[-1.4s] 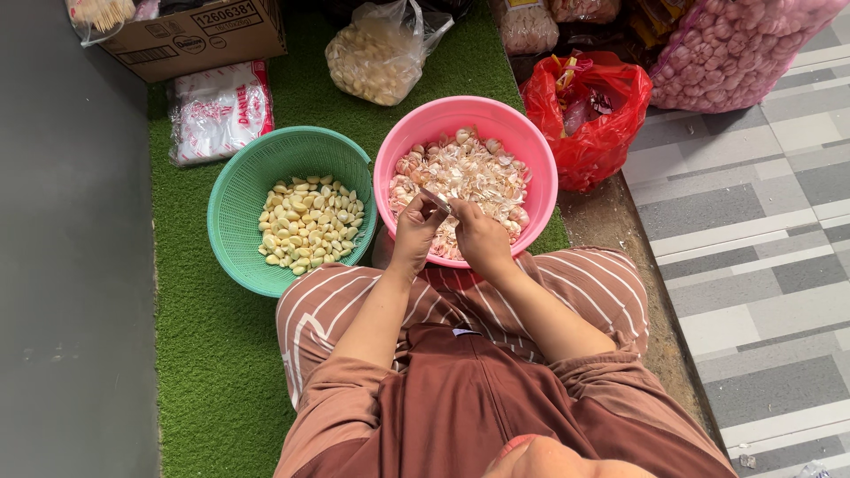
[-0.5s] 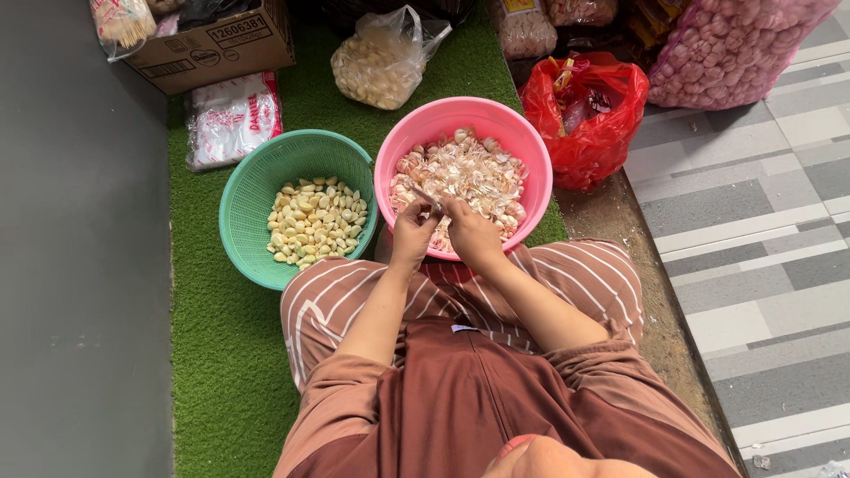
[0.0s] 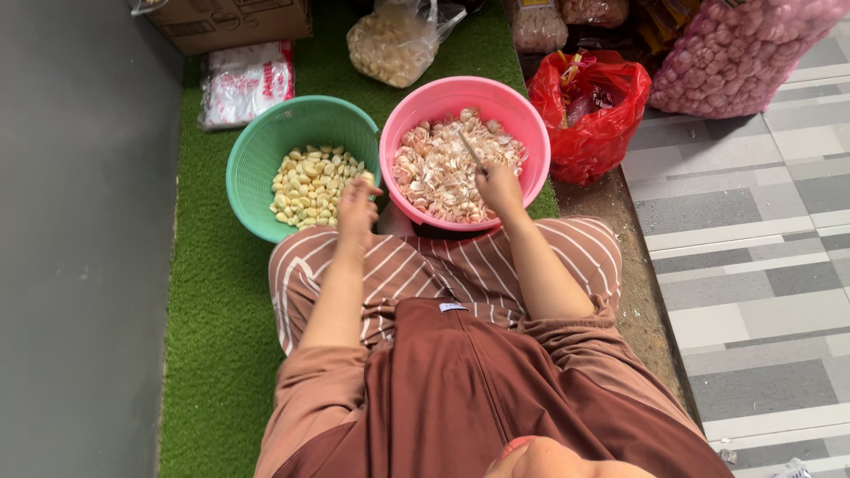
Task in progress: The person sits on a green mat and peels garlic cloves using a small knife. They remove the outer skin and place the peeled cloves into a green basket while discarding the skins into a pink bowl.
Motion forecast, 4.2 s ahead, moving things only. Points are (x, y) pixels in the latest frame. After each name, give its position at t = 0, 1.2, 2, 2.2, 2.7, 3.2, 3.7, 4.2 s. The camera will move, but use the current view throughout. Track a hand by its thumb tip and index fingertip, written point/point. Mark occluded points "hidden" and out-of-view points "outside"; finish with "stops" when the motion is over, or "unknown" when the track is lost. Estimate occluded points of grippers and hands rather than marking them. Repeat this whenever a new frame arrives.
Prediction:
small knife: (471, 151) hidden (437, 165) (434, 182) (426, 180) (451, 166) (447, 178) (442, 186)
pink plastic bowl: (465, 153) (458, 169) (451, 161) stops
left hand: (364, 179)/(368, 178) (330, 211)/(316, 198) (424, 177)/(420, 176) (422, 182)/(418, 182) (419, 182)/(419, 185) (428, 184)/(429, 180) (432, 185)/(428, 177) (436, 187)/(432, 183)
right hand: (476, 172)/(477, 170) (451, 247)/(448, 243) (444, 188)/(439, 169) (442, 196)/(438, 176) (437, 200)/(438, 189) (438, 188)/(438, 184) (451, 194)/(444, 172) (447, 201)/(445, 181)

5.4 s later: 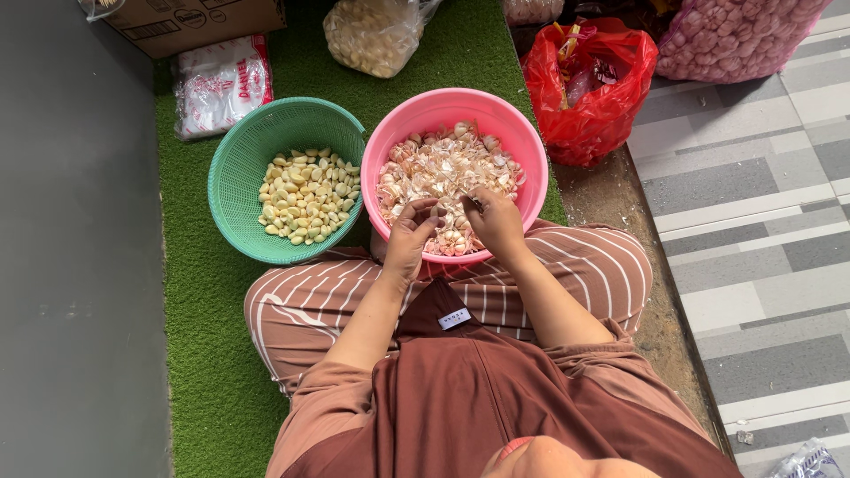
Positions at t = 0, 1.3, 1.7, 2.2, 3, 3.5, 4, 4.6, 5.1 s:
small knife: (466, 198) (444, 210) (444, 209) (446, 208) (441, 209) (440, 206) (440, 204) (439, 207) (447, 213)
right hand: (464, 200)/(473, 199) (448, 228)/(445, 204) (448, 224)/(447, 204) (451, 220)/(451, 202) (448, 227)/(447, 205) stops

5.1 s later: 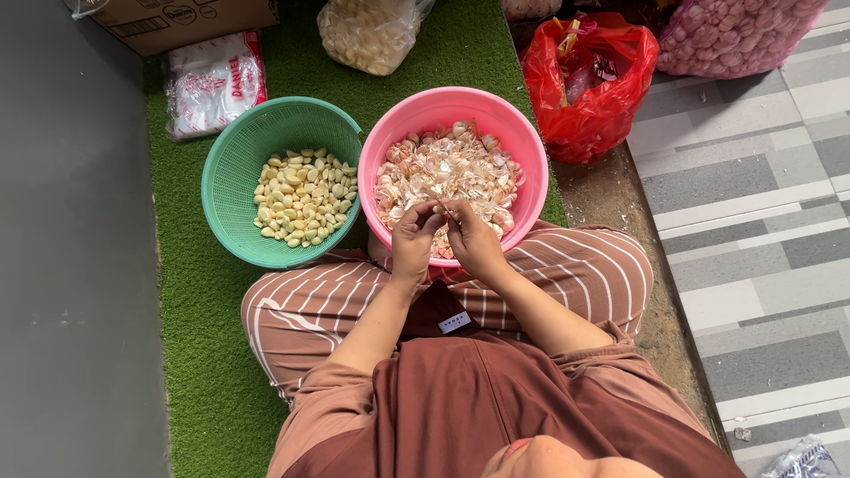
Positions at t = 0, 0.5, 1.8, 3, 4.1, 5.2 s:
small knife: (448, 211) (461, 194) (444, 212) (479, 200) (508, 182) (501, 166)
garlic clove: (438, 208) (428, 205) (439, 213) (377, 196) hidden hidden
left hand: (439, 216)/(438, 202) (425, 210)/(421, 203) (442, 215)/(433, 217) (376, 197)/(373, 193) (421, 218)/(443, 193) (434, 167)/(434, 138)
right hand: (450, 225)/(447, 205) (465, 215)/(460, 187) (452, 228)/(449, 203) (482, 206)/(478, 190) (502, 192)/(511, 171) (500, 186)/(507, 170)

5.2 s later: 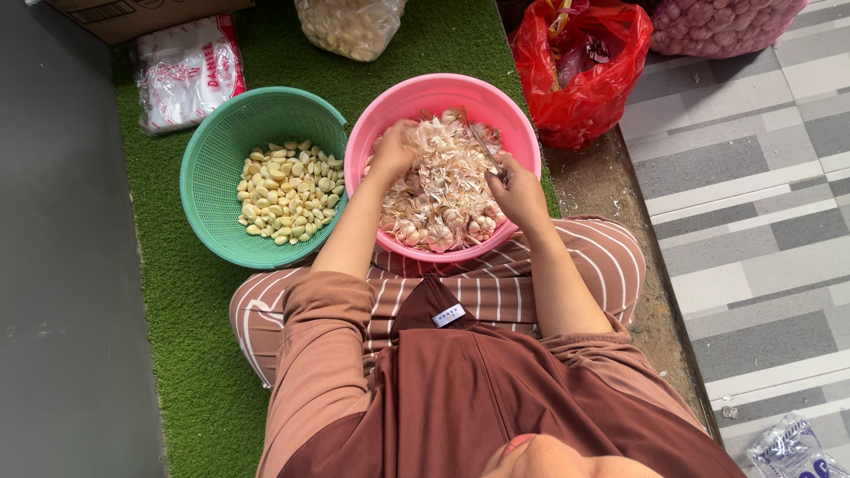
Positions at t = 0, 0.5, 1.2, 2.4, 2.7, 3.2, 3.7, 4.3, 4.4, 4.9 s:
small knife: (489, 154) (487, 154) (494, 150) (463, 163) (463, 163) (441, 179) (460, 166) (430, 190) (427, 190) (436, 179)
garlic clove: hidden hidden hidden (439, 183) (435, 186) (423, 193) (414, 198) (419, 191) (419, 191) (429, 198)
left hand: (421, 155)/(420, 124) (475, 170)/(457, 143) (466, 191)/(465, 174) (454, 199)/(439, 180) (446, 200)/(430, 178) (423, 195)/(432, 203) (400, 186)/(413, 186) (417, 195)/(416, 189) (419, 196)/(417, 192) (434, 204)/(432, 200)
right hand: (488, 175)/(496, 157) (488, 177)/(493, 161) (492, 172)/(497, 158) (453, 195)/(458, 166) (450, 196)/(448, 175) (436, 200)/(434, 190) (452, 187)/(451, 190) (444, 213)/(435, 187) (444, 214)/(436, 188) (443, 210)/(445, 192)

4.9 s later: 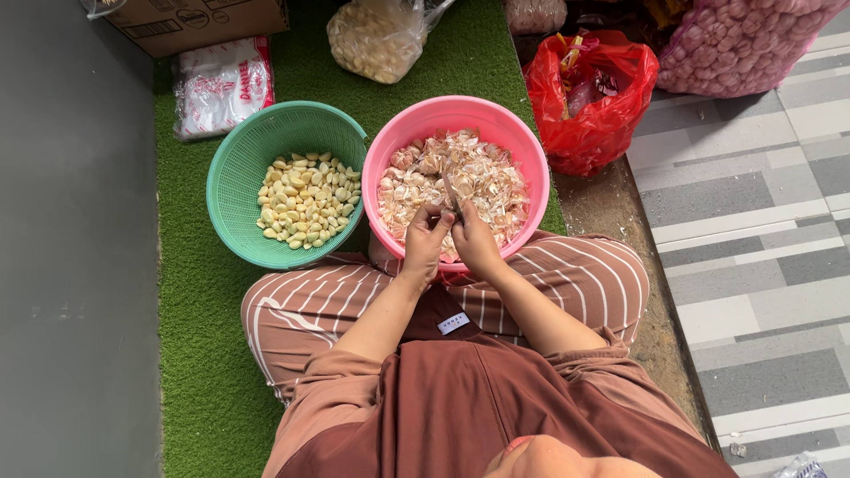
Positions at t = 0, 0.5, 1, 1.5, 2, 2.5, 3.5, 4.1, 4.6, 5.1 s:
small knife: (450, 194) (447, 203) (468, 201) (437, 207) (448, 199) (456, 202) (445, 204) (462, 199) (446, 205) (448, 204)
left hand: (448, 215)/(446, 213) (447, 221)/(443, 201) (428, 206)/(435, 205) (433, 208)/(439, 208) (435, 208)/(445, 207) (440, 213)/(439, 205) (447, 215)/(444, 208) (441, 212)/(442, 200) (445, 217)/(442, 207) (437, 210)/(437, 197)

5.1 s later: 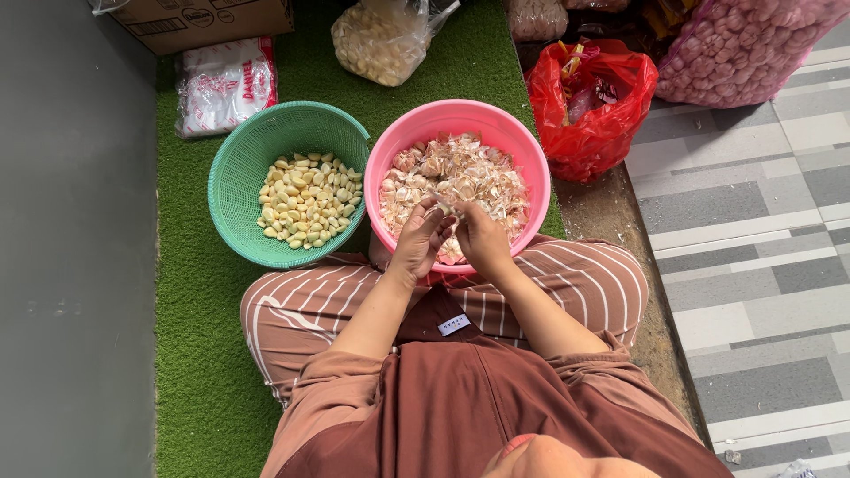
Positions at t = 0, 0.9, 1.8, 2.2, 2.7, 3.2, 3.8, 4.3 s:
small knife: (449, 207) (454, 213) (448, 213) (437, 215) (452, 210) (455, 209) (476, 187) (458, 207)
garlic clove: (437, 208) (442, 213) (440, 209) (438, 210) (445, 210) (442, 213) (417, 202) (433, 208)
left hand: (438, 213)/(438, 201) (448, 222)/(442, 207) (447, 219)/(439, 208) (439, 218)/(436, 210) (443, 218)/(442, 212) (435, 214)/(442, 205) (416, 203)/(421, 200) (435, 213)/(433, 207)
right hand: (458, 224)/(457, 207) (463, 231)/(453, 204) (461, 235)/(454, 205) (457, 234)/(451, 205) (457, 228)/(455, 206) (462, 226)/(459, 202) (477, 211)/(478, 189) (459, 222)/(459, 207)

